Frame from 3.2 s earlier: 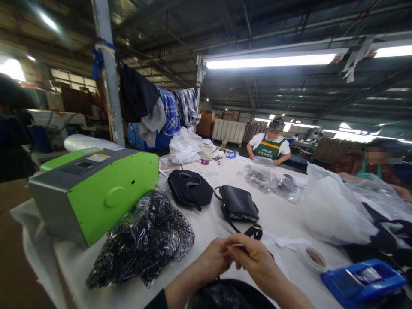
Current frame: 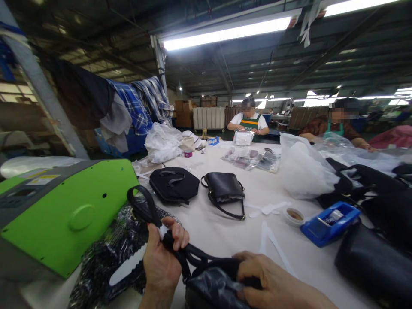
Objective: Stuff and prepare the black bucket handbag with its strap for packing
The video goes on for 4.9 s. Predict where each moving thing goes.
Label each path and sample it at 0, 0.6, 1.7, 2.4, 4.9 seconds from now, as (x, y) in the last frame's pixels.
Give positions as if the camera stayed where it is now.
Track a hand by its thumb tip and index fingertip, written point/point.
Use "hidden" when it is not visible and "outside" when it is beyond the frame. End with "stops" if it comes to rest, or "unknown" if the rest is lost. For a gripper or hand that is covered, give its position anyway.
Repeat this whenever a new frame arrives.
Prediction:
black bucket handbag with strap: (218, 288) (235, 290) (252, 290) stops
white paper wrapping strip: (134, 261) (144, 267) (183, 245) (157, 265) hidden
left hand: (152, 220)/(170, 223) (174, 225)/(190, 225) (207, 224)/(208, 227) (189, 225)/(199, 226) unknown
right hand: (245, 295)/(238, 302) (262, 266)/(252, 242) (322, 299)/(309, 268) (292, 279)/(277, 264) (277, 293)/(259, 276)

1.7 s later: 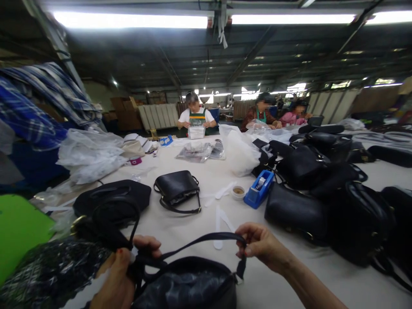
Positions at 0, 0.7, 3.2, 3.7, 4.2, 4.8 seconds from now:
black bucket handbag with strap: (188, 288) (185, 293) (192, 286) (199, 284) (189, 286) (193, 286)
white paper wrapping strip: (92, 289) outside hidden hidden (180, 286) hidden
left hand: (130, 245)/(142, 244) (100, 259)/(127, 249) unknown
right hand: (245, 257)/(238, 236) (224, 254)/(210, 248) (213, 273)/(198, 267) (210, 260)/(206, 267) (212, 271)/(204, 285) (199, 279)/(189, 296)

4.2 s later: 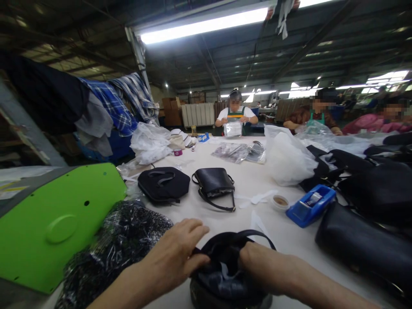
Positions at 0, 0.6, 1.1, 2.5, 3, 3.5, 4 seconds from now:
black bucket handbag with strap: (230, 275) (233, 276) (233, 270) (234, 273) (238, 274) (244, 272) (251, 274)
left hand: (202, 260)/(211, 238) (218, 263)/(222, 268) (247, 299)/(235, 292) outside/(231, 283) (254, 296)/(239, 262) (238, 281)/(237, 241) (236, 269)/(244, 252)
right hand: (252, 271)/(242, 280) (242, 273)/(231, 283) (242, 264)/(230, 268) (238, 245)/(233, 246) (240, 245)/(234, 244) (267, 244)/(259, 233) (282, 261)/(281, 252)

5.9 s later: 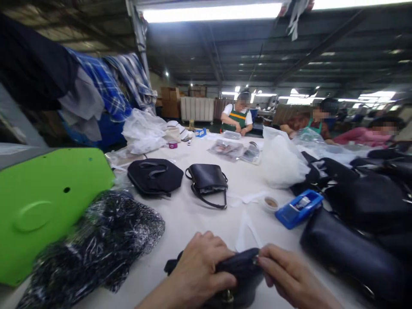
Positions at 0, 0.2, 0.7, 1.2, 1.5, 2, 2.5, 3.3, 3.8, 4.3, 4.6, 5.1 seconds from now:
black bucket handbag with strap: (237, 277) (229, 282) (214, 283) (211, 282) (215, 281) (214, 283) (210, 284) (208, 285) (206, 281) (205, 285) (207, 283) (212, 283)
left hand: (236, 283)/(238, 267) (232, 285)/(228, 273) (212, 273)/(203, 261) (208, 280)/(204, 266) (217, 294)/(223, 268) (218, 294)/(215, 274) (201, 257)/(206, 258) (202, 299)/(191, 279) (180, 286)/(185, 254) (185, 294)/(180, 283) (199, 285)/(189, 266) (198, 281)/(204, 256)

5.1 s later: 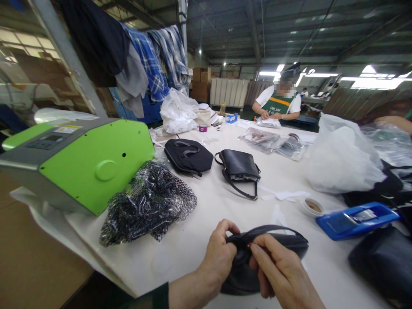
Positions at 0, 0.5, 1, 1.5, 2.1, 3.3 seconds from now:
black bucket handbag with strap: (251, 264) (251, 262) (251, 253) (255, 249) (253, 244) (257, 243)
left hand: (234, 257)/(240, 237) (217, 267)/(215, 266) (232, 286)/(234, 280) (237, 286)/(234, 285) (242, 275)/(246, 273) (238, 274)/(246, 277)
right hand: (250, 242)/(255, 264) (253, 243)/(256, 264) (254, 241)/(258, 261) (251, 257)/(257, 267) (255, 259)/(257, 264) (251, 263)/(254, 280)

